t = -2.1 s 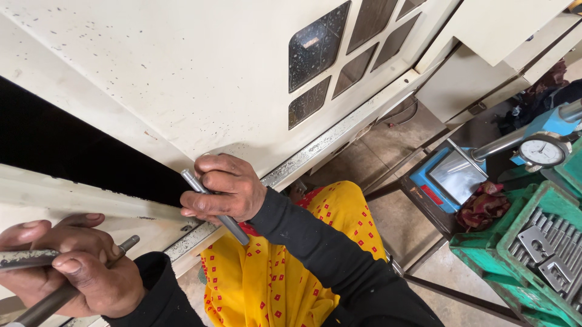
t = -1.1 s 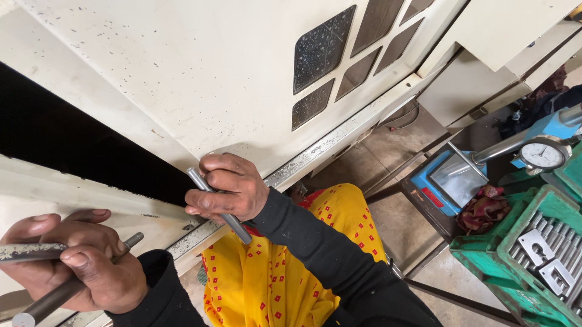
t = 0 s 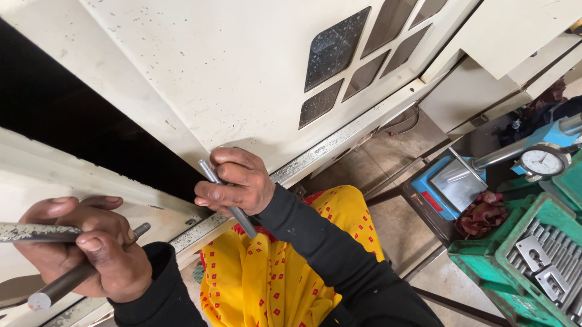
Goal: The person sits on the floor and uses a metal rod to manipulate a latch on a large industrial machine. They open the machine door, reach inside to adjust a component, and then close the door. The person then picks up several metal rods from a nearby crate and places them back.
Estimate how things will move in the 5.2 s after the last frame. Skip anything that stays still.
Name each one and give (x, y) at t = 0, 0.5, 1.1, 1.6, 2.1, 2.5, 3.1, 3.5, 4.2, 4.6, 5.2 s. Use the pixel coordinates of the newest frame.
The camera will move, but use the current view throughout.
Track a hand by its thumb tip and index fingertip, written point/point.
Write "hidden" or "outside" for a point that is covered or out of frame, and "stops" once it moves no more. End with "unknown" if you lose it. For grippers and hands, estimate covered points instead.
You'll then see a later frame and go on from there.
cream sliding machine door with windows: (277, 82) (277, 80) (281, 67) (278, 82) (276, 84) (276, 83) (277, 80) (279, 78) (376, 38) outside (385, 69)
cream sliding machine door with chipped handle: (59, 186) (34, 189) outside (71, 184) (82, 186) (88, 189) (62, 188) (29, 196) outside outside outside
dark steel rod: (86, 268) (89, 267) (95, 261) (85, 267) (84, 268) (83, 267) (83, 265) (77, 269) outside hidden hidden
grey steel rod: (227, 199) (231, 196) (237, 191) (228, 196) (225, 197) (223, 197) (228, 193) (231, 191) (312, 128) (433, 61) (256, 207)
left hand: (90, 229)/(65, 205) (97, 227)/(76, 201) (102, 225)/(86, 194) (88, 224)/(66, 209) (83, 227)/(64, 209) (79, 226)/(72, 217) (79, 223)/(61, 207) (78, 227)/(61, 206) outside unknown
right hand: (193, 192)/(199, 192) (198, 192)/(201, 190) (203, 181)/(206, 180) (194, 193)/(198, 189) (190, 192)/(197, 189) (190, 194)/(194, 191) (198, 189)/(200, 185) (202, 179)/(204, 182) (293, 109)/(297, 108) (428, 30)/(419, 43) (250, 189)/(241, 173)

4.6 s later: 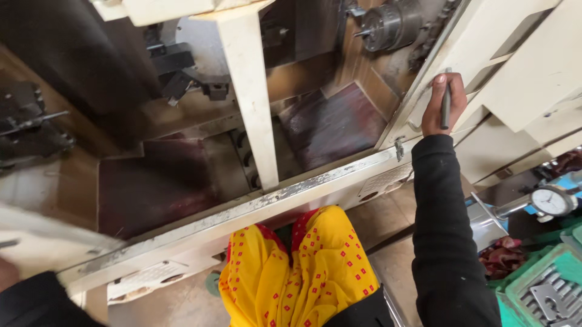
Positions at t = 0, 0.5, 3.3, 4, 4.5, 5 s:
cream sliding machine door with windows: (482, 50) (477, 34) stops
grey steel rod: (447, 100) (285, 198) (167, 224) (150, 226) (270, 180) (382, 136)
shiny machined steel rod: (50, 116) (50, 116) (155, 215) (144, 216) (123, 213) (346, 112)
right hand: (443, 76)/(437, 86) (283, 183)/(279, 168) unknown

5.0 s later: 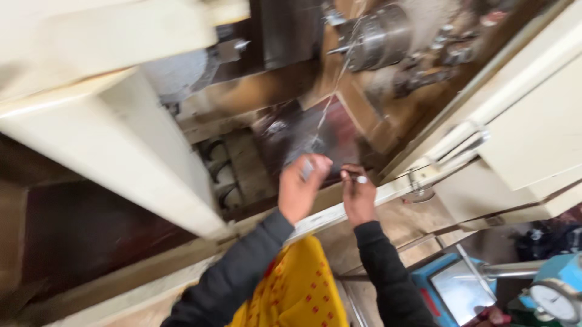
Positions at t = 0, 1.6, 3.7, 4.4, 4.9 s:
grey steel rod: (358, 179) hidden hidden (340, 50) (337, 51)
shiny machined steel rod: (306, 169) (286, 222) (287, 226) stops
shiny machined steel rod: (339, 50) (291, 211) stops
left hand: (320, 165)/(322, 159) (288, 223)/(290, 213) (286, 231)/(290, 217) stops
right hand: (341, 176)/(341, 171) (316, 106)/(297, 84) (331, 74)/(328, 46) (330, 44)/(317, 48) (247, 42)/(245, 40)

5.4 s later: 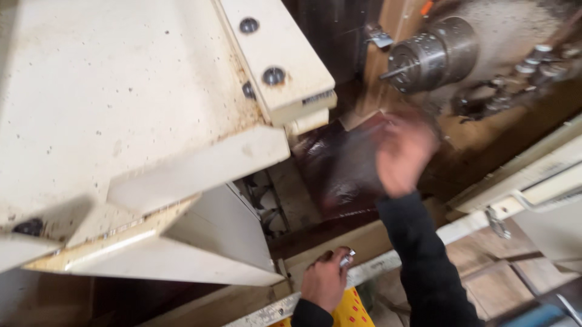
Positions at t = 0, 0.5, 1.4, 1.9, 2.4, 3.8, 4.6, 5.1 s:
cream sliding machine door with windows: (532, 173) (581, 170) (307, 252) (305, 240) (347, 240) (343, 282) (318, 247) (318, 247)
shiny machined steel rod: (346, 261) (351, 254) outside outside outside outside outside outside
shiny machined steel rod: (350, 254) (356, 250) outside outside outside outside outside (355, 283)
left hand: (347, 264)/(347, 253) (352, 256)/(351, 245) outside outside outside outside outside (361, 287)/(368, 275)
right hand: (404, 131)/(417, 118) outside/(570, 172) (307, 236)/(312, 212) (329, 217)/(325, 218) (311, 239)/(317, 222) outside/(289, 286) outside outside

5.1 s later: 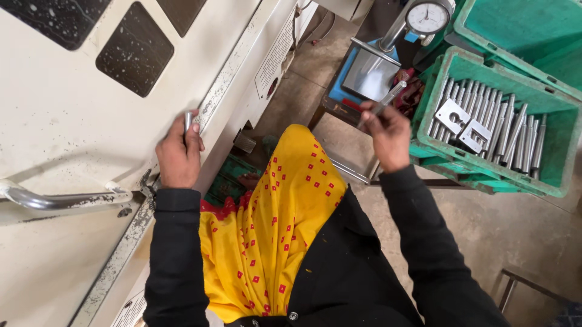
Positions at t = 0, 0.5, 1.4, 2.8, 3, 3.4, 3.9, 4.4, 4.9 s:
shiny machined steel rod: (386, 100) (389, 78) (398, 59) (316, 116) (284, 172) (243, 147) (180, 140) stops
shiny machined steel rod: (188, 125) (185, 131) (185, 132) (241, 164) (278, 178) (351, 119) (389, 76) (395, 71) (400, 56)
left hand: (193, 124)/(196, 112) (190, 130)/(194, 119) (190, 131)/(193, 120) (219, 145)/(234, 139) (263, 150)/(269, 138) (250, 144)/(255, 133) (189, 134)/(192, 124) stops
right hand: (368, 114)/(366, 110) (372, 90)/(378, 82) (379, 76)/(389, 70) (319, 135)/(314, 132) (287, 169)/(295, 164) (337, 132)/(334, 127) (373, 90)/(380, 82) (375, 86)/(384, 81) (379, 72)/(389, 68)

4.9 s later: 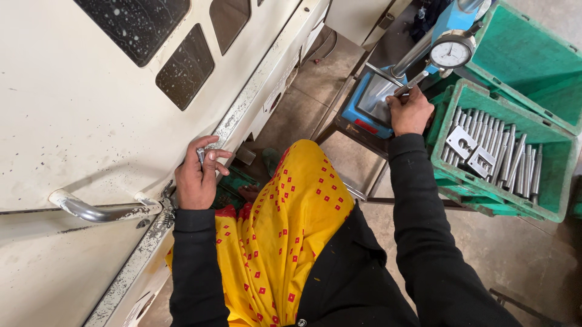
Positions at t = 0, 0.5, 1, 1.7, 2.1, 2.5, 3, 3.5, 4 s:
shiny machined steel rod: (201, 155) (202, 155) (217, 160) (428, 197) (430, 195) (383, 181) (318, 204) (297, 212) (290, 210)
shiny machined steel rod: (410, 84) (409, 84) (345, 137) (441, 197) (439, 195) (402, 184) (339, 198) (317, 203) (297, 206)
metal gauge plate with keyhole slot: (461, 142) (461, 142) (461, 142) (456, 145) (432, 154) (359, 187) (318, 205) (300, 214) (281, 215)
left hand: (213, 149)/(215, 140) (213, 149)/(216, 139) (228, 152)/(235, 141) (441, 150)/(449, 136) (429, 152)/(436, 140) (361, 165)/(371, 169) (309, 187)/(322, 191) (286, 199)/(302, 200) (267, 202)/(281, 204)
right hand: (389, 98)/(399, 95) (386, 99)/(402, 93) (343, 149)/(338, 147) (428, 206)/(416, 199) (434, 204)/(419, 196) (397, 193)/(394, 188) (337, 213)/(337, 207) (311, 217)/(313, 209) (306, 212)/(300, 215)

